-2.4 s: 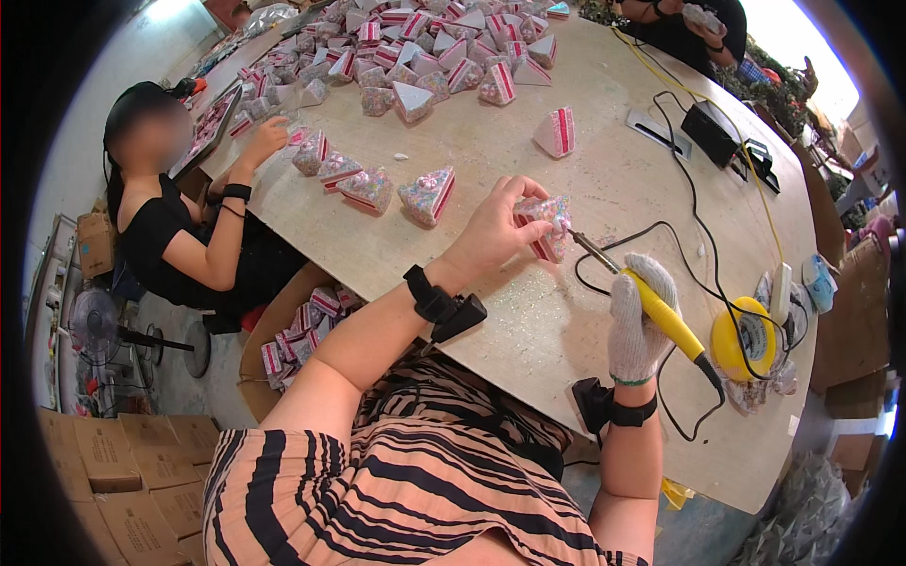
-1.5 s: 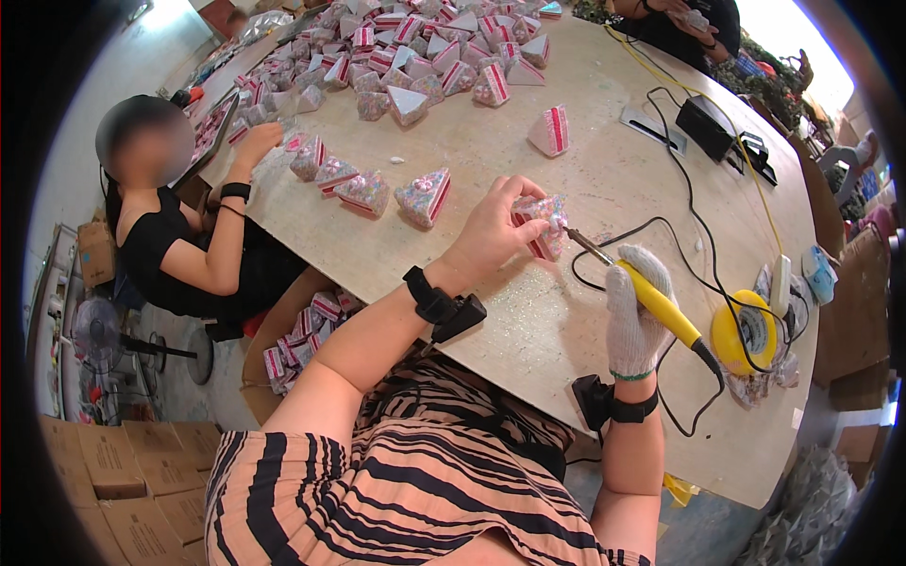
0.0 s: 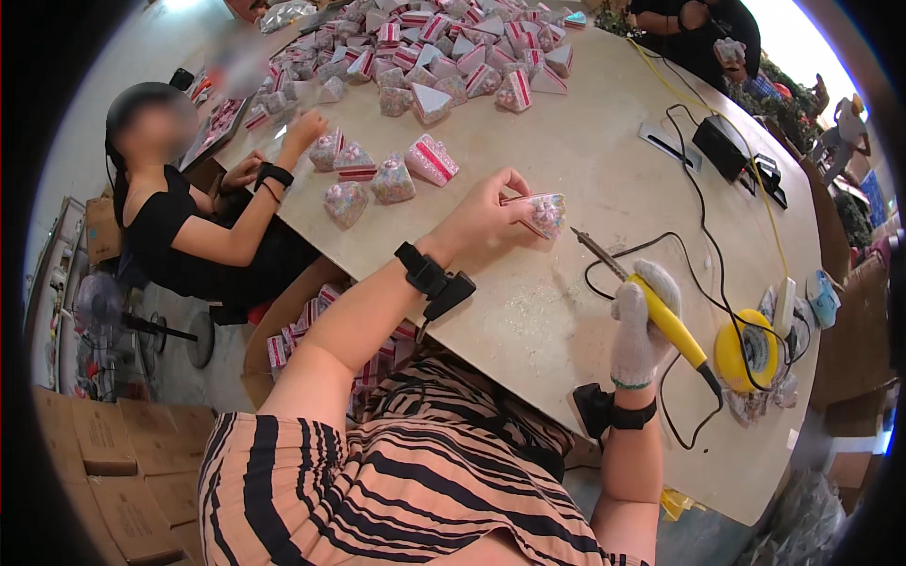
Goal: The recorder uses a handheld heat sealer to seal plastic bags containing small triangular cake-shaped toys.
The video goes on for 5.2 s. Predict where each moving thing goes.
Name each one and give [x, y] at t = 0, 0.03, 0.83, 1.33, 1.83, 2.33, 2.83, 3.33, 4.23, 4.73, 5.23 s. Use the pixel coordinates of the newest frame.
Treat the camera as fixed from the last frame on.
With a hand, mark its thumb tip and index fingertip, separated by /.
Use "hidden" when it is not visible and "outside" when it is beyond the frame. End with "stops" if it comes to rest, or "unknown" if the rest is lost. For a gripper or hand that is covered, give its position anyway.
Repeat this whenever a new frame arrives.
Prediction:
yellow soldering iron heat sealer: [660, 313] [659, 313] [650, 310] [648, 312] [648, 313] [670, 314] [698, 334] [689, 334] [682, 321] [662, 316] [662, 316]
pink glitter cake-slice toy: [539, 214] [540, 215] [546, 223] [551, 226] [555, 228] [546, 222] [427, 187] stops
pink glitter cake-slice toy: [430, 103] [430, 103] [430, 103] [430, 103] [430, 103] [430, 103] [430, 103] [441, 98] [550, 216] [546, 232] [546, 231]
left hand: [530, 208]/[526, 199] [531, 211]/[526, 202] [539, 230]/[536, 213] [546, 236]/[543, 218] [549, 239]/[546, 221] [538, 226]/[533, 210] [436, 116]/[428, 101] [430, 119]/[431, 99] [538, 192]/[551, 203] [539, 209]/[548, 213] [541, 209]/[552, 214]
right hand: [623, 290]/[638, 271] [620, 290]/[635, 271] [609, 288]/[623, 271] [607, 290]/[621, 273] [605, 289]/[621, 272] [632, 283]/[645, 270] [670, 293]/[674, 279] [666, 298]/[674, 284] [644, 288]/[660, 270] [619, 292]/[634, 273] [618, 290]/[633, 271]

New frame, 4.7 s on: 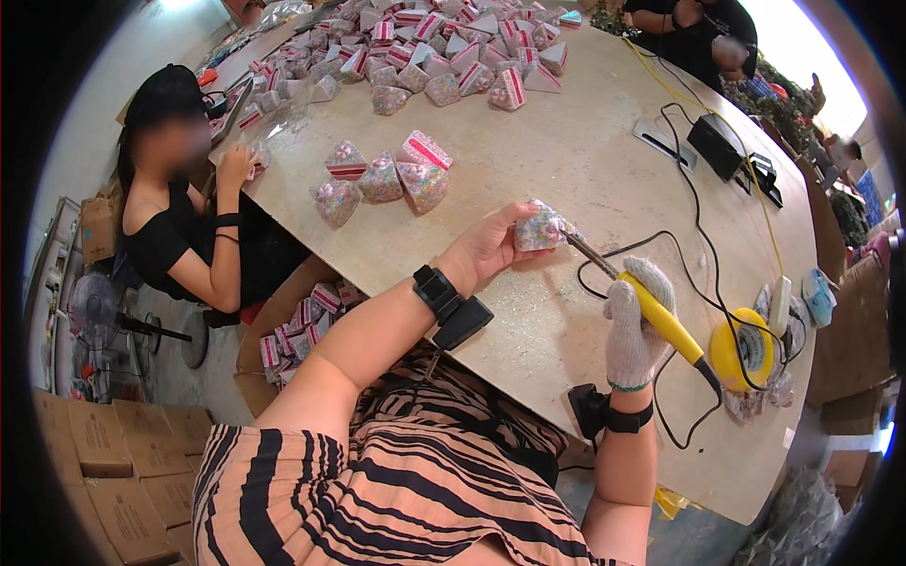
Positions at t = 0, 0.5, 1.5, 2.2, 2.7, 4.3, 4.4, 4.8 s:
yellow soldering iron heat sealer: [657, 313] [657, 312] [664, 307] [683, 310] [705, 334] [668, 317] stops
pink glitter cake-slice toy: [539, 228] [539, 227] [544, 231] [548, 229] [445, 208] stops
pink glitter cake-slice toy: [389, 99] [389, 99] [389, 99] [389, 99] [389, 99] [563, 234] stops
left hand: [532, 205]/[542, 210] [535, 205]/[545, 211] [544, 215]/[551, 216] [538, 208]/[546, 212] [440, 134]/[433, 119] [555, 229]/[552, 213] stops
right hand: [613, 288]/[629, 269] [612, 287]/[628, 267] [620, 281]/[632, 263] [646, 280]/[659, 265] [688, 293]/[686, 278] [627, 283]/[641, 268] stops

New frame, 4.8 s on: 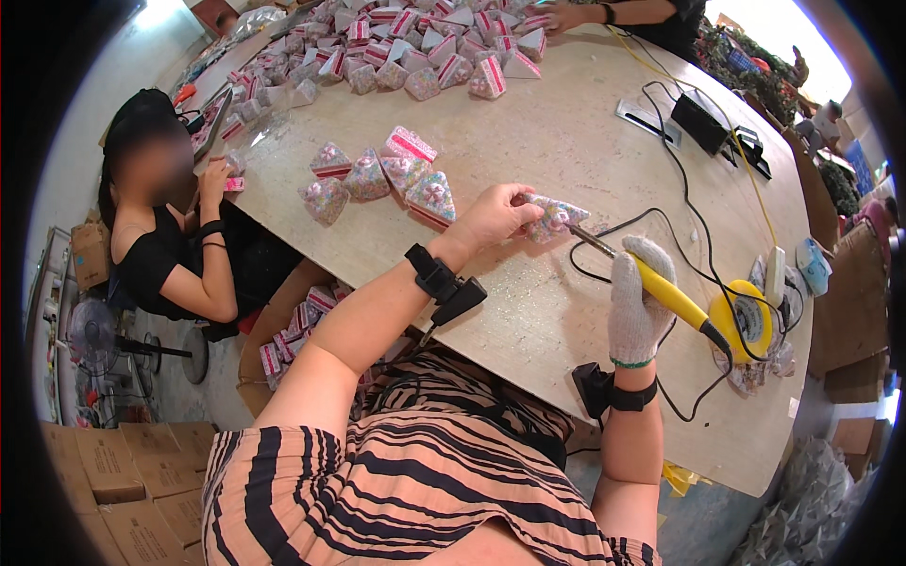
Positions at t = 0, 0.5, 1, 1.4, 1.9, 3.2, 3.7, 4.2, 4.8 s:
yellow soldering iron heat sealer: [664, 291] [664, 293] [665, 292] [665, 291] [664, 289] [700, 325] [699, 325] [711, 292] [688, 289]
pink glitter cake-slice toy: [552, 216] [554, 217] [553, 217] [555, 219] [552, 219] [484, 173] stops
pink glitter cake-slice toy: [487, 79] [487, 79] [487, 79] [487, 79] [487, 79] [489, 89] [512, 79] [571, 211] [568, 218]
left hand: [541, 211]/[539, 198] [541, 211]/[538, 197] [542, 211]/[539, 198] [544, 213]/[541, 201] [545, 214]/[541, 199] [483, 85]/[500, 61] [509, 93]/[502, 66] [560, 205]/[551, 199] [563, 213]/[551, 205]

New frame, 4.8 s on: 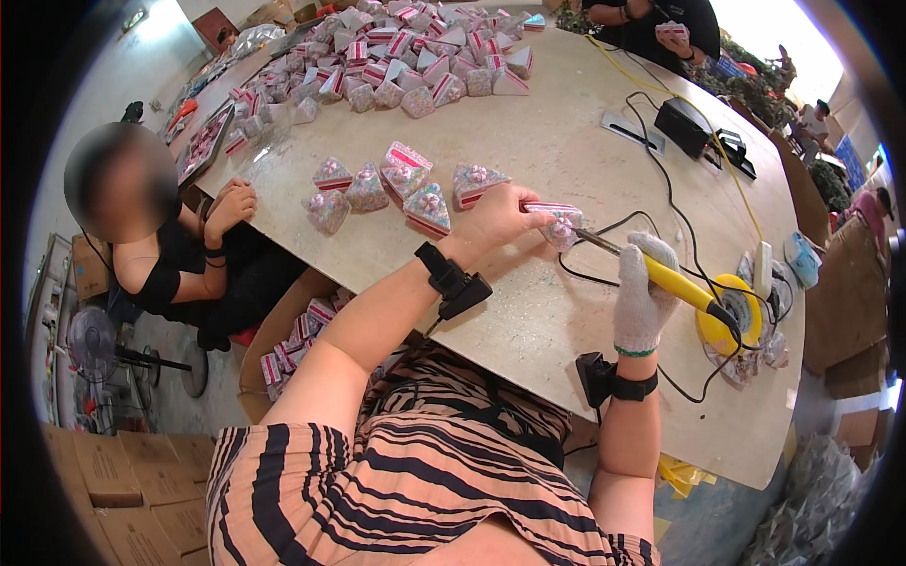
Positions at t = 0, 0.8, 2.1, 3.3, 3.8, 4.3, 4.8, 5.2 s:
yellow soldering iron heat sealer: [671, 280] [667, 278] [668, 286] [708, 297] [698, 294] [696, 287] [699, 297] [701, 309]
pink glitter cake-slice toy: [556, 222] [557, 220] [557, 220] [538, 229] [276, 156] [280, 187] stops
left hand: [551, 218]/[541, 212] [552, 220]/[542, 206] [548, 229]/[541, 212] [530, 230]/[522, 220] [270, 159]/[277, 171] [282, 198]/[271, 204] [282, 198]/[275, 191] [388, 107]/[378, 102]
right hand: [627, 252]/[636, 239] [622, 253]/[630, 240] [616, 258]/[625, 247] [676, 255]/[677, 244] [674, 255]/[677, 242] [671, 254]/[673, 244] [671, 260]/[675, 249] [677, 270]/[684, 257]

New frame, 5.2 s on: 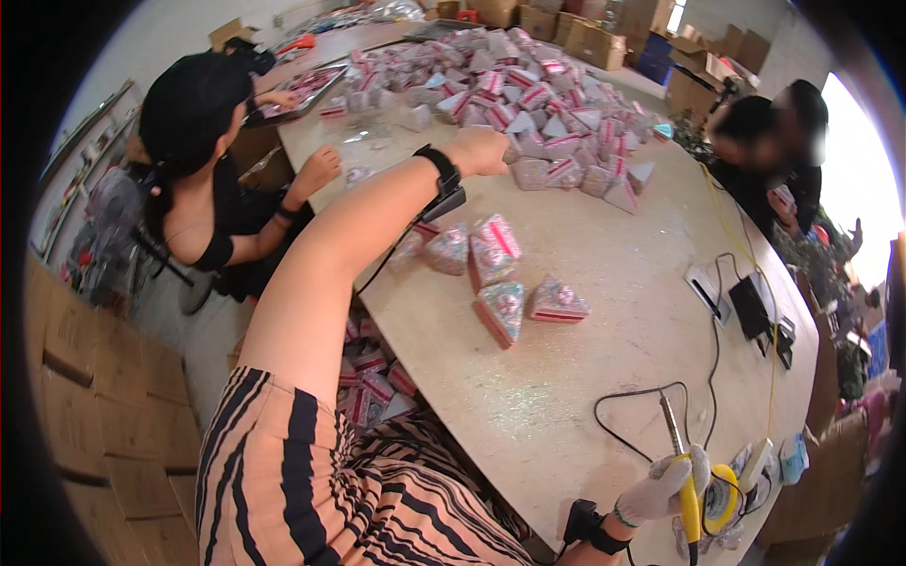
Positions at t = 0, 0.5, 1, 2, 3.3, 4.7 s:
yellow soldering iron heat sealer: [688, 499] [664, 509] [678, 503] [672, 464] [669, 461] [693, 467]
pink glitter cake-slice toy: [531, 174] [534, 171] [584, 177] [590, 366] [590, 362] [579, 347]
left hand: [501, 167]/[493, 155] [537, 181]/[531, 167] [584, 178]/[583, 155] [584, 373]/[595, 353] [582, 361]/[591, 345] [569, 355]/[581, 336]
right hand: [687, 461]/[698, 450] [661, 473]/[681, 465] [681, 466]/[694, 457] [647, 431]/[659, 422] [646, 426]/[656, 417] [679, 433]/[683, 422]

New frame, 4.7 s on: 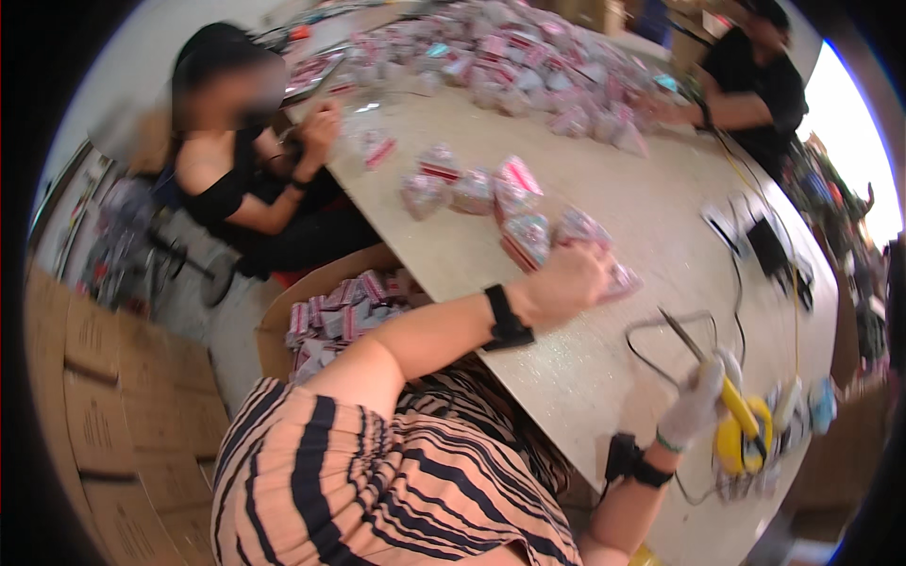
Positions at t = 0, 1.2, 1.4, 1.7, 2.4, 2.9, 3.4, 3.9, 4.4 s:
yellow soldering iron heat sealer: [732, 399] [728, 436] [722, 437] [720, 433] [715, 401] [708, 398] [706, 394] stops
pink glitter cake-slice toy: [612, 279] [551, 223] stops
pink glitter cake-slice toy: [569, 120] [569, 120] [587, 127] [602, 137] [632, 298] [627, 303] stops
left hand: [602, 288]/[612, 270] [570, 127]/[566, 113] [574, 136]/[574, 122] [601, 151]/[602, 126] [634, 286]/[632, 275] [635, 293]/[627, 281] stops
right hand: [716, 363]/[719, 353] [728, 401]/[733, 392] [719, 400]/[726, 394] [715, 397]/[724, 390] [697, 362]/[706, 352] [682, 355]/[696, 348] stops

